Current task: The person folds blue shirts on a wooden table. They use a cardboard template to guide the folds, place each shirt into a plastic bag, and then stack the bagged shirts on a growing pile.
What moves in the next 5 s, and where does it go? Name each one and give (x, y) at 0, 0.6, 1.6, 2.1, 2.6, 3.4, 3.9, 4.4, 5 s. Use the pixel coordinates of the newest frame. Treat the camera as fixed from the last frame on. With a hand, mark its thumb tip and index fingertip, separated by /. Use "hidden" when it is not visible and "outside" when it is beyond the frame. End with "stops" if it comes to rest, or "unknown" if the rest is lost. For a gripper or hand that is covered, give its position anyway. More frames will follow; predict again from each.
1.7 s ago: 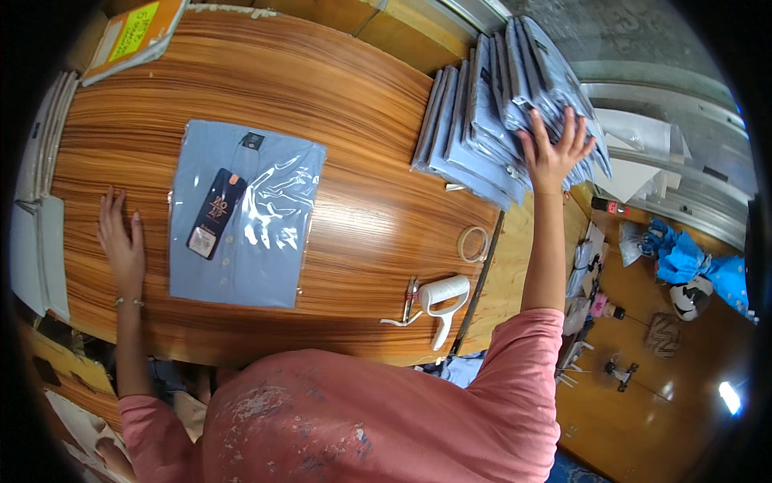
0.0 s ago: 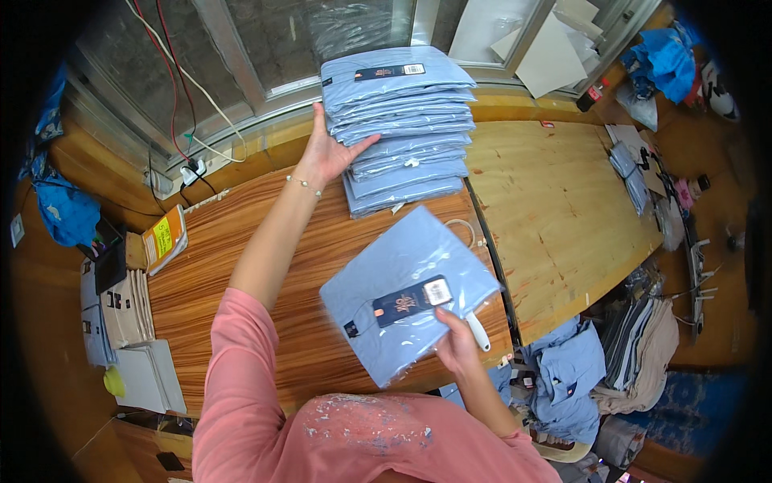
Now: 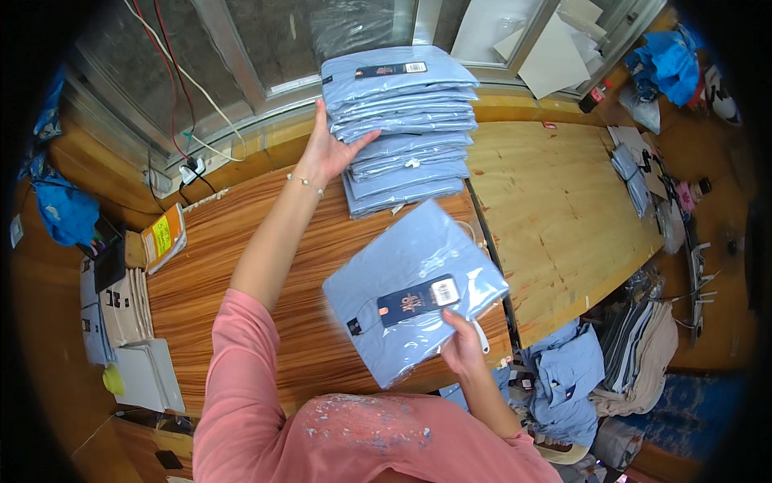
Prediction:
folded blue shirt in a clear plastic bag: (415, 293) (404, 125) hidden hidden hidden hidden hidden hidden hidden
bundle of bagged blue shirts: (399, 93) (408, 69) (406, 91) (407, 89) (404, 97) stops
light blue long-sleeved shirt: hidden hidden hidden hidden hidden (484, 425) (472, 387) (470, 385) (480, 421)
left hand: (319, 98)/(355, 102) (334, 54)/(356, 68) (326, 91)/(355, 100) (318, 100)/(360, 113) (312, 260)/(284, 236) (446, 388)/(456, 379) (441, 362)/(441, 355) (444, 350)/(448, 341) (452, 367)/(446, 362)
right hand: (444, 310)/(436, 293) (420, 110)/(411, 106) (473, 82)/(453, 89) (488, 82)/(460, 92) (541, 223)/(523, 219) (478, 452)/(484, 447) (471, 403)/(473, 398) (484, 403)/(488, 401) (487, 456)/(487, 457)

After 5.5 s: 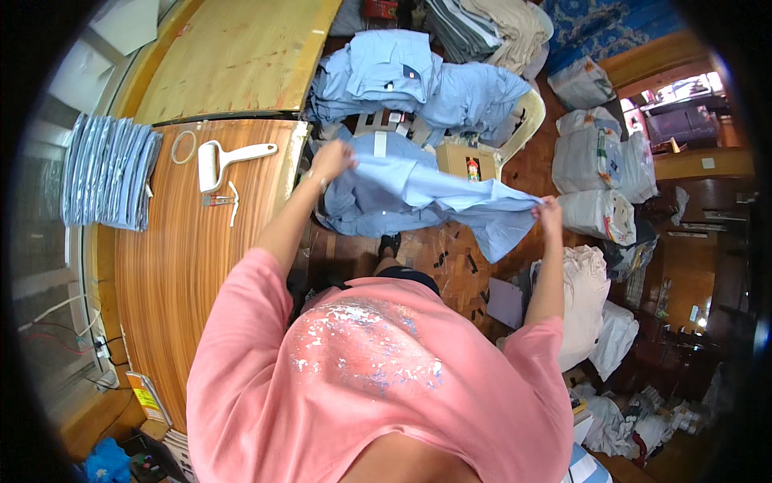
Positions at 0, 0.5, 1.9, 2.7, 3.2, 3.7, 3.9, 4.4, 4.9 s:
light blue long-sleeved shirt: (440, 193) (438, 133) (66, 210) (179, 341) (202, 349) (195, 362) (186, 362) (193, 336) (202, 350)
left hand: (353, 164)/(350, 157) (337, 190)/(339, 186) unknown
right hand: (536, 200)/(537, 202) (484, 215)/(490, 208) unknown

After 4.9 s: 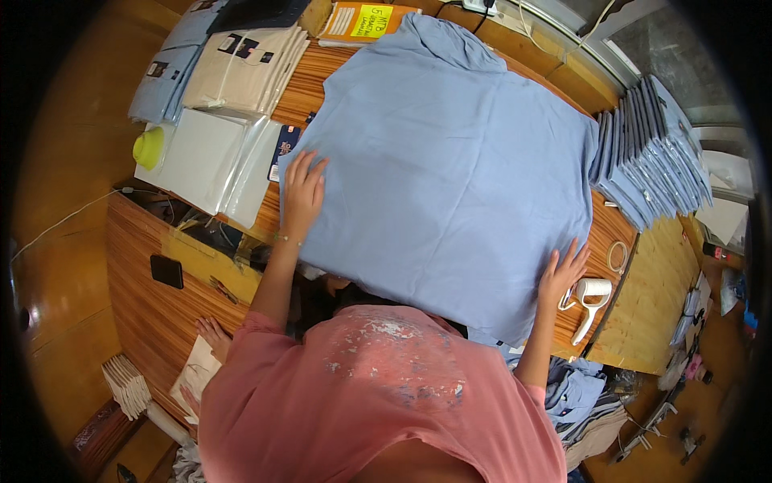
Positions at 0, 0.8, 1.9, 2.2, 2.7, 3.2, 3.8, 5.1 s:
cardboard template sheet: (203, 157) (203, 157) (203, 157) (203, 157) (203, 157) (200, 160) (408, 187) (364, 154)
left hand: (325, 179)/(325, 159) (338, 92)/(342, 78) (351, 87)/(351, 68) (353, 78)/(354, 58) (234, 179)/(218, 162) (212, 193)/(212, 193) (297, 156)/(300, 142) (352, 207)/(349, 183)
right hand: (554, 250)/(574, 238) (528, 305)/(550, 291) (563, 217)/(577, 206) (564, 201)/(584, 187) (522, 219)/(534, 201) (301, 224)/(286, 203) (468, 216)/(476, 208) (428, 180)/(437, 168)

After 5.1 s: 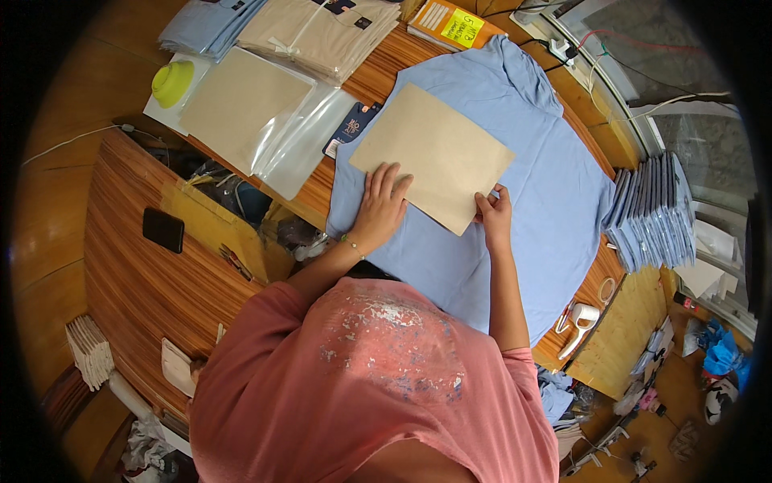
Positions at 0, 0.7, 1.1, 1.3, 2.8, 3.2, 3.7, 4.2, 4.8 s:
light blue long-sleeved shirt: (482, 193) (482, 193) (482, 193) (480, 200) (511, 187) (512, 208) (477, 218) (471, 212) (472, 220)
cardboard template sheet: (433, 155) (433, 155) (393, 195) stops
left hand: (405, 202)/(409, 178) (404, 202)/(410, 177) (371, 271)/(375, 274) (376, 255)/(382, 248) (487, 168)/(497, 157) (475, 188)/(484, 179) (427, 163)/(428, 142) (404, 181)/(402, 149) (418, 220)/(414, 211)
right hand: (479, 193)/(486, 184) (478, 198)/(487, 179) (490, 359)/(491, 349) (517, 358)/(524, 350) (577, 270)/(579, 265) (528, 288)/(550, 281) (529, 226)/(533, 211) (475, 79)/(476, 74) (565, 227)/(564, 216)

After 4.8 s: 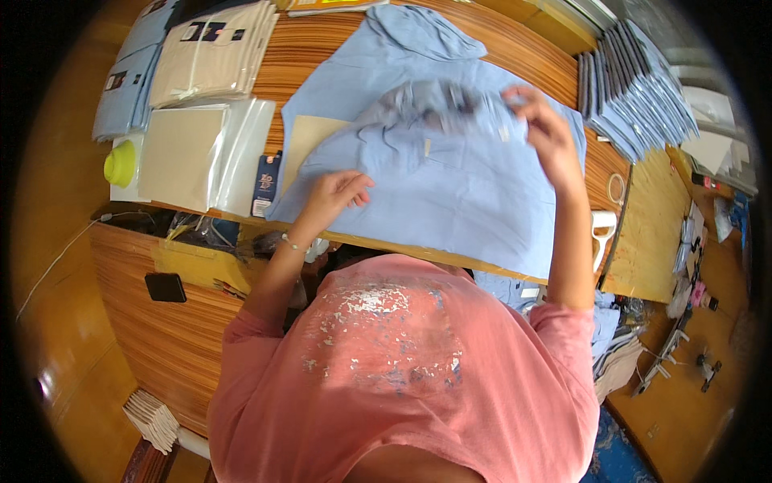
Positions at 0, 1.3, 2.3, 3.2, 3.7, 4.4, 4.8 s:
light blue long-sleeved shirt: (428, 163) (434, 157) (452, 199) (449, 199) (435, 198) (432, 197) (440, 204)
left hand: (368, 185)/(367, 176) (365, 40)/(347, 24) (309, 206)/(310, 202) (424, 218)/(433, 202) (426, 242)/(431, 226) (304, 181)/(320, 171) (306, 221)/(312, 215)
right hand: (524, 132)/(517, 120) (570, 120)/(566, 107) (556, 272)/(556, 264) (574, 208)/(579, 204) (429, 123)/(424, 111) (404, 303)/(381, 306) (419, 339)/(400, 329)

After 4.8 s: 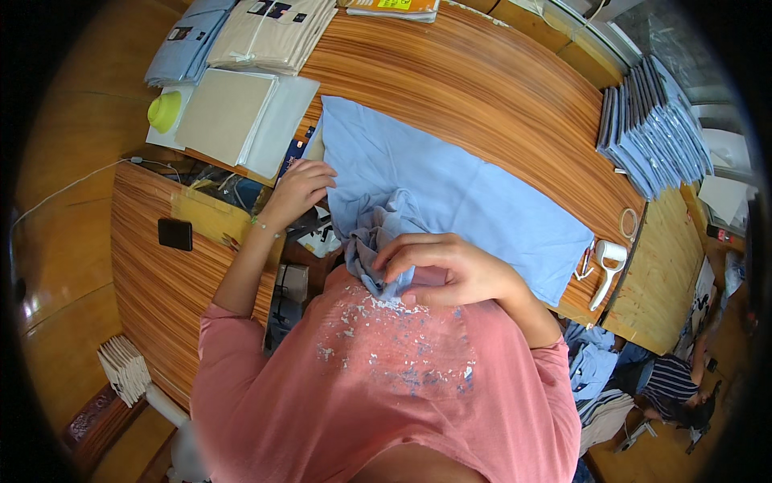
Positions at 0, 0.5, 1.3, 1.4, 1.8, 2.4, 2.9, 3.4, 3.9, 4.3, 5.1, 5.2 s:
left hand: (325, 194)/(332, 189) (379, 177)/(381, 177) (361, 146)/(355, 139) (364, 143)/(359, 137) (359, 132)/(357, 126) (415, 166)/(424, 142) (490, 239)/(505, 216) (411, 193)/(416, 180) (512, 254)/(525, 244) (507, 213)/(517, 215) (475, 222)/(482, 196) (483, 231)/(490, 210)
right hand: (407, 300)/(390, 284) (404, 285)/(373, 268) (541, 252)/(544, 244) (537, 248)/(540, 241) (546, 248)/(552, 240) (560, 268)/(576, 264) (562, 264)/(577, 264) (570, 264)/(587, 266) (565, 260)/(569, 252) (544, 268)/(551, 230) (523, 236)/(527, 215) (537, 237)/(546, 216)

